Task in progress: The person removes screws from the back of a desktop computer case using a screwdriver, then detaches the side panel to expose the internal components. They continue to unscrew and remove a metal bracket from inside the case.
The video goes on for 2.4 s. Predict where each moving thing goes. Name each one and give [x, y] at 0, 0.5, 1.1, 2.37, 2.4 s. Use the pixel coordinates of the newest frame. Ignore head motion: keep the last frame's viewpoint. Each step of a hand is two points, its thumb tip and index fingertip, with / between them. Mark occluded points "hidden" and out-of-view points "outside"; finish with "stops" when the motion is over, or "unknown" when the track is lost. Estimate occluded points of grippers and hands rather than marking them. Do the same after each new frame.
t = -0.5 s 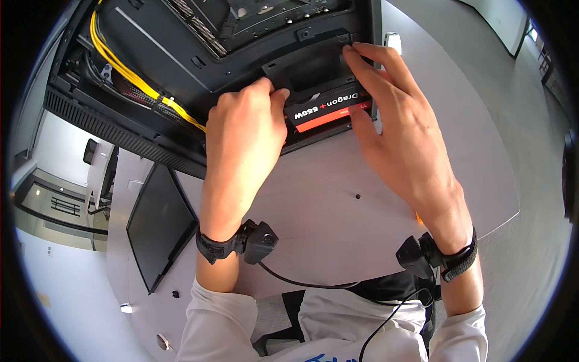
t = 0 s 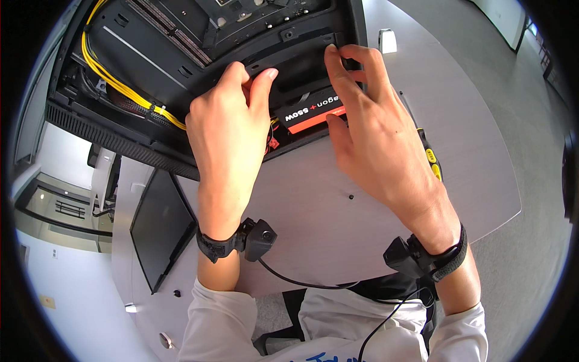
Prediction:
right hand: [343, 116]/[331, 58] [347, 115]/[328, 55] [361, 109]/[329, 55] [363, 94]/[329, 42] [363, 94]/[329, 42]

